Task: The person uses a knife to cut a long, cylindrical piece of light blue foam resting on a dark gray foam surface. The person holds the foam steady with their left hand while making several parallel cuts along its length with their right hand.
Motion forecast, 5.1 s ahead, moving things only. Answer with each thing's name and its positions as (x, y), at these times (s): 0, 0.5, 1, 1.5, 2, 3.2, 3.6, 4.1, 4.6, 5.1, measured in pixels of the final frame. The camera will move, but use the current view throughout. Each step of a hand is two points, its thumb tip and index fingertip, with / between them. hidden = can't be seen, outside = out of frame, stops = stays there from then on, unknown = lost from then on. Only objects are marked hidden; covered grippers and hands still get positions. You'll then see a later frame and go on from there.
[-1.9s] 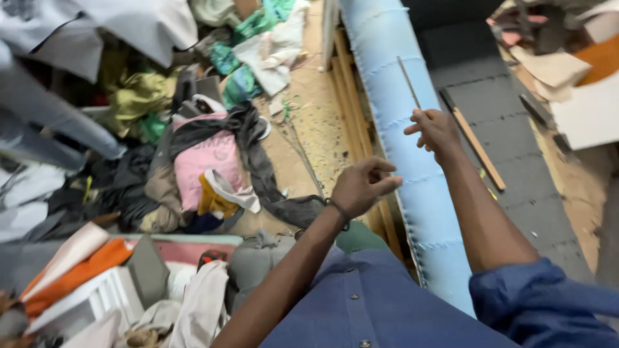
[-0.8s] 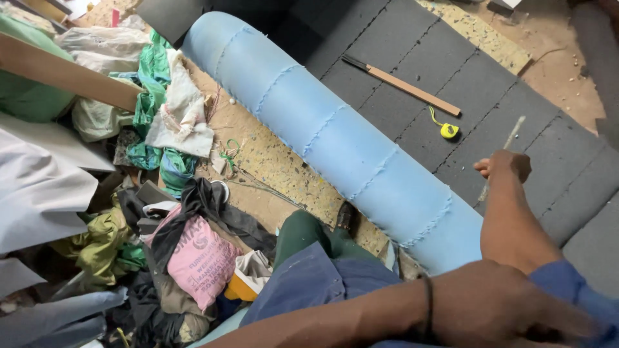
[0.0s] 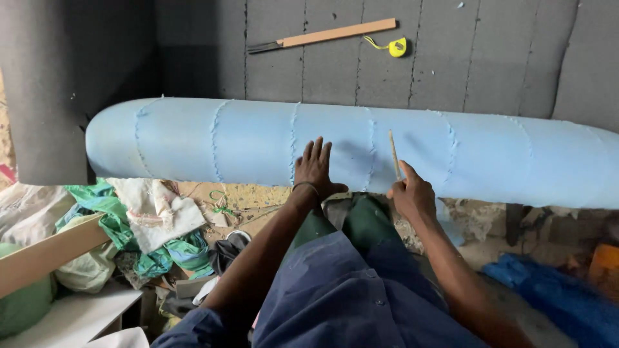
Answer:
long thin knife: (396, 161) (378, 127) (374, 121) (374, 121) (376, 129) (377, 144) (376, 149) (375, 161) (374, 165) (372, 168)
left hand: (348, 191)/(330, 145) (353, 179)/(357, 119) (352, 177)/(357, 119) (353, 176)/(357, 118) (352, 175)/(356, 119) (353, 178)/(357, 120) (358, 196)/(364, 159) (360, 203)/(364, 164) (342, 193)/(349, 153) (327, 183)/(316, 128)
right hand: (398, 188)/(401, 164) (382, 151)/(380, 130) (379, 143)/(375, 128) (382, 139)/(378, 127) (382, 140)/(378, 129) (382, 159)/(374, 143) (381, 164)/(374, 148) (380, 178)/(375, 156) (377, 185)/(376, 163) (376, 192)/(374, 170)

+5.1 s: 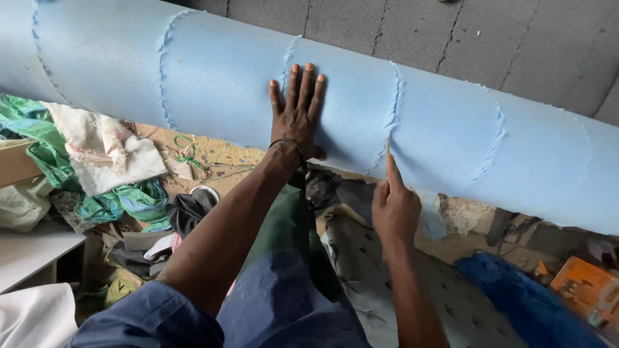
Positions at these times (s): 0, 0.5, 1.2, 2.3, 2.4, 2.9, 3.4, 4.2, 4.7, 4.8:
long thin knife: (388, 150) (381, 160) (368, 180) (366, 179) (359, 183) (359, 180) (358, 175) (335, 207) (295, 113) (281, 97)
left hand: (320, 158)/(320, 76) (322, 157)/(320, 77) (321, 159)/(318, 79) (326, 157)/(321, 78) (326, 157)/(321, 77) (325, 158)/(322, 78) (324, 158)/(319, 78) (327, 157)/(323, 77) (268, 78)/(248, 33) (264, 75)/(247, 34)
right hand: (386, 184)/(390, 153) (376, 192)/(382, 164) (362, 214)/(369, 192) (360, 187)/(358, 186) (352, 200)/(350, 201) (353, 192)/(351, 198) (350, 186)/(350, 184) (332, 233)/(331, 229) (288, 158)/(301, 130) (280, 144)/(288, 112)

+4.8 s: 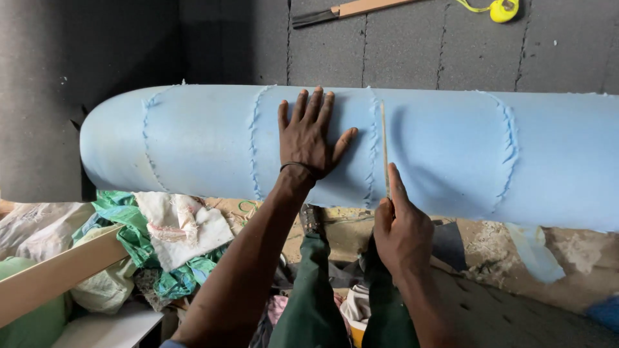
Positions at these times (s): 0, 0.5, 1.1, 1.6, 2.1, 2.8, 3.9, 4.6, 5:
long thin knife: (385, 150) (375, 100) (376, 148) (376, 167) (370, 179) (371, 212) (371, 225) (373, 212) (367, 210)
left hand: (356, 131)/(332, 95) (358, 129)/(331, 94) (357, 129)/(328, 93) (357, 129)/(330, 94) (356, 128)/(328, 93) (354, 129)/(327, 96) (360, 190)/(329, 138) (359, 196)/(332, 148) (356, 196)/(329, 149)
right hand: (391, 200)/(395, 164) (379, 151)/(379, 119) (376, 187)/(379, 152) (375, 207)/(379, 171) (370, 224)/(374, 190) (371, 258)/(375, 227) (366, 261)/(380, 241) (365, 225)/(367, 238) (362, 222)/(363, 231)

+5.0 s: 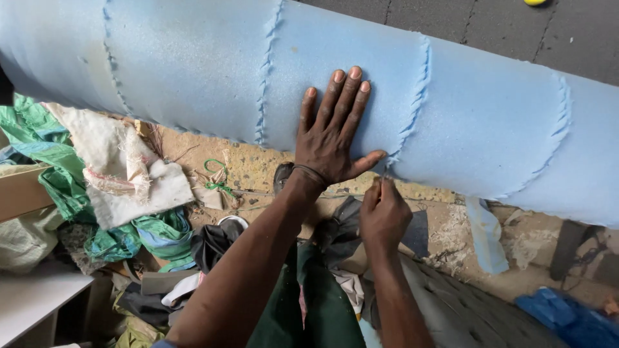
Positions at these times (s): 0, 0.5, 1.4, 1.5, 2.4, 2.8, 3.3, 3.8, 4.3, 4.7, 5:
long thin knife: (384, 174) (376, 186) (375, 170) (374, 173) (436, 145) (432, 68) (430, 84) (435, 105) (435, 131) (410, 98) (379, 55)
left hand: (388, 151)/(367, 85) (388, 151)/(366, 85) (386, 152)/(366, 85) (386, 152)/(366, 85) (417, 98)/(420, 45) (419, 88)/(407, 56) (419, 82)/(413, 48) (420, 83)/(419, 44) (414, 86)/(412, 43) (283, 20)/outside (270, 8)/outside
right hand: (376, 186)/(375, 197) (365, 206)/(361, 217) (368, 179)/(366, 176) (367, 180)/(365, 177) (413, 205)/(437, 176) (427, 137)/(430, 95) (431, 128)/(428, 91) (442, 131)/(437, 99) (439, 185)/(443, 140) (409, 169)/(422, 122) (390, 120)/(390, 74)

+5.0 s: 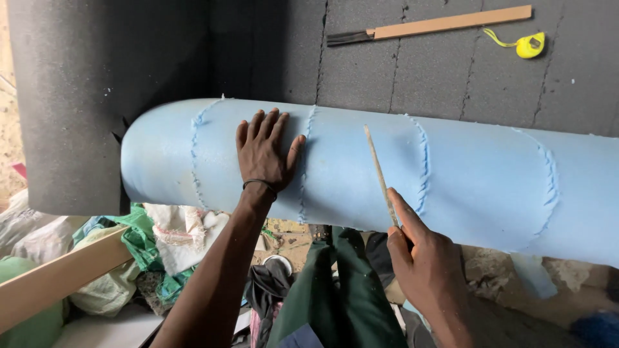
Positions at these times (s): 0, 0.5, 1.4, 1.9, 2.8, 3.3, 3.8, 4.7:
long thin knife: (381, 179) (354, 171) (305, 131) (301, 146) (295, 177) (293, 189) (293, 202) (295, 195)
left hand: (300, 137)/(284, 114) (296, 136)/(282, 113) (293, 139)/(295, 121) (293, 138)/(294, 119) (295, 139)/(295, 120) (296, 140)/(295, 121) (292, 183)/(270, 139) (298, 181)/(274, 141)
right hand: (394, 229)/(392, 189) (363, 218)/(365, 177) (307, 167)/(308, 143) (302, 173)/(305, 149) (296, 201)/(298, 172) (294, 214)/(297, 183) (288, 235)/(302, 200) (297, 236)/(300, 205)

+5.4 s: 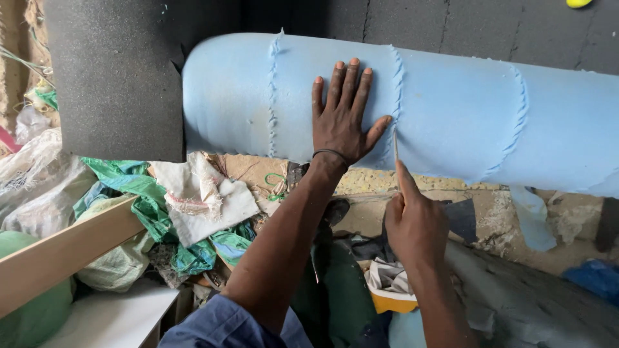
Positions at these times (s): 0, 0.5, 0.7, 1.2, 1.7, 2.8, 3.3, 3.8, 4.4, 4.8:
long thin knife: (396, 152) (392, 157) (390, 132) (388, 149) (383, 164) (369, 189) (367, 181) (373, 171) (364, 180) (366, 174)
right hand: (396, 190)/(399, 154) (391, 199)/(396, 166) (390, 166)/(393, 137) (385, 184)/(389, 156) (380, 197)/(383, 171) (362, 214)/(361, 217) (362, 194)/(361, 191) (367, 179)/(364, 178) (360, 193)/(358, 193) (362, 183)/(361, 184)

